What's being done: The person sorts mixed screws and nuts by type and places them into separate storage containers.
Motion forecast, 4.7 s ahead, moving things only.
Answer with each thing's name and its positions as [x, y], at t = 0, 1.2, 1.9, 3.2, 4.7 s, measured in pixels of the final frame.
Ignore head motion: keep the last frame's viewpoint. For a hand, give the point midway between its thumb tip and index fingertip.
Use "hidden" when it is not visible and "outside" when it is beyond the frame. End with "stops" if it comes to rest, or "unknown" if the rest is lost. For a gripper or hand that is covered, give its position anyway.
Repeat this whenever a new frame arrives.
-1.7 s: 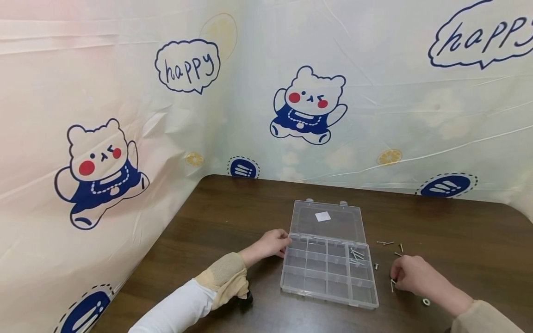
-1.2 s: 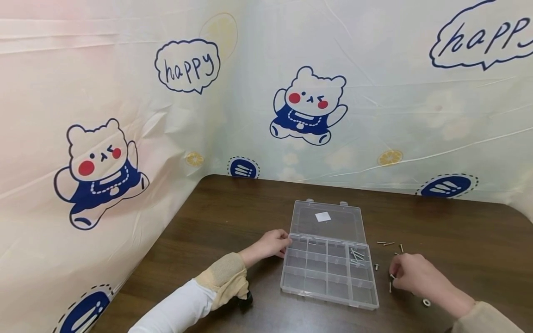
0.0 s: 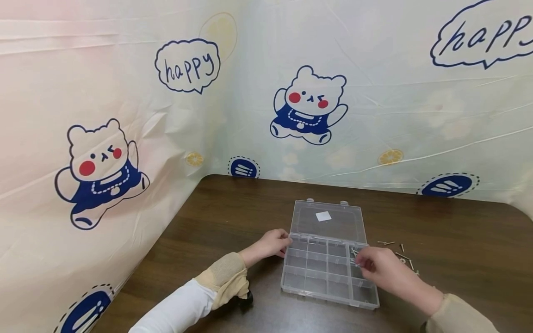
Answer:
silver screw: hidden [410, 288] [405, 286] [389, 265] [370, 248]
right hand: [352, 267] [395, 279] [400, 289] [384, 266] [365, 252]

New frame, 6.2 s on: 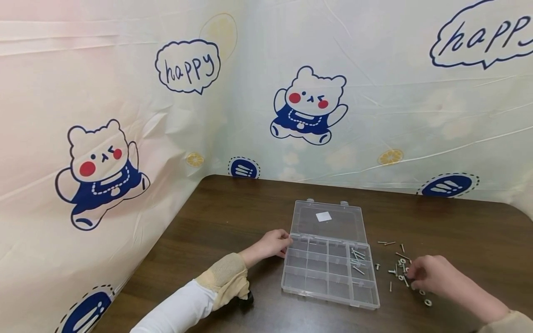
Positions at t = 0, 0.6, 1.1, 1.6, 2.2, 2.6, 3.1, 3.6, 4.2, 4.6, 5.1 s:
silver screw: [407, 282] [408, 283] [408, 283] [398, 270] [377, 257] [365, 262] [365, 260] hidden hidden hidden hidden
right hand: [405, 282] [404, 288] [404, 287] [394, 273] [372, 260] [360, 264] [362, 262] [377, 261] [394, 266] [397, 278] [399, 284]

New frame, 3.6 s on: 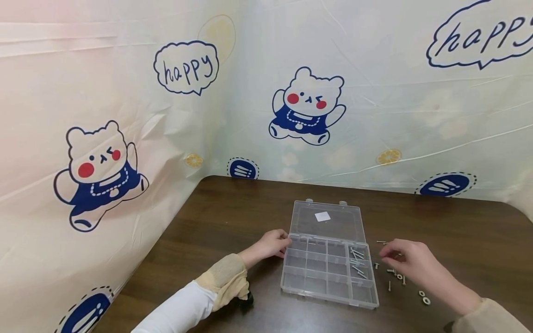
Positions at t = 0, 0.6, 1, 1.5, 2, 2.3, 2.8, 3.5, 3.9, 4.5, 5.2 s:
silver screw: [404, 279] [404, 279] [404, 279] [404, 279] [404, 283] [403, 286] [404, 288] [396, 253] [389, 243] [369, 244] [361, 258]
right hand: [376, 260] [392, 265] [395, 278] [397, 283] [398, 287] [399, 288] [402, 289] [391, 255] [384, 246] [364, 248] [357, 261]

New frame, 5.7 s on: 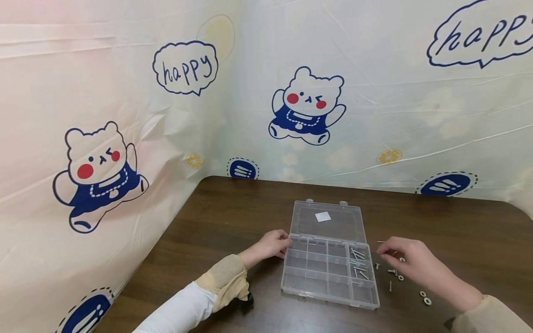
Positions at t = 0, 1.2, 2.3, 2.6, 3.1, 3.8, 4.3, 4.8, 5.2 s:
silver screw: [411, 273] [411, 273] [406, 274] [405, 274] [405, 273] [402, 264] [395, 251] [378, 246] [367, 252]
right hand: [374, 257] [400, 268] [402, 277] [402, 276] [402, 276] [400, 267] [391, 256] [375, 250] [362, 256]

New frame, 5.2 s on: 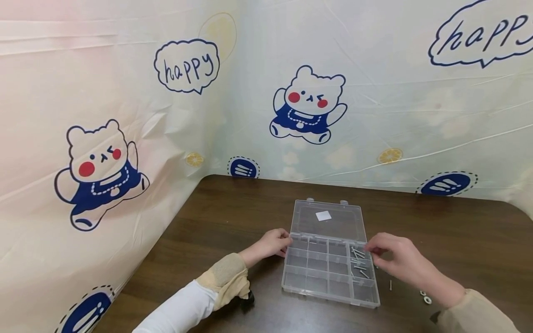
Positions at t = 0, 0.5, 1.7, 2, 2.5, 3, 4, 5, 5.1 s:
silver screw: [368, 251] [361, 260] hidden hidden hidden hidden hidden hidden hidden
silver screw: hidden hidden [411, 263] [411, 263] [411, 263] [410, 260] [409, 253] [388, 241] [384, 242]
right hand: [363, 255] [355, 262] [391, 240] [399, 243] [404, 253] unknown

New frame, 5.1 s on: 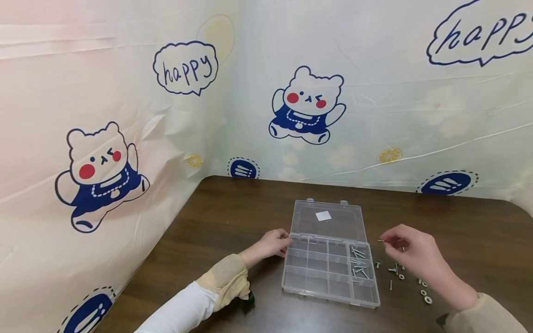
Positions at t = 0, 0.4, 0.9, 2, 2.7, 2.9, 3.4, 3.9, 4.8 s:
silver screw: [383, 242] [367, 252] [362, 257] hidden hidden hidden hidden hidden hidden
silver screw: [401, 253] [401, 253] [401, 253] [401, 253] [400, 255] [400, 256] [398, 259] [398, 259] [378, 247]
right hand: [378, 245] [362, 257] [359, 259] [393, 248] [395, 261] [394, 263] [396, 264] [395, 262] [372, 249]

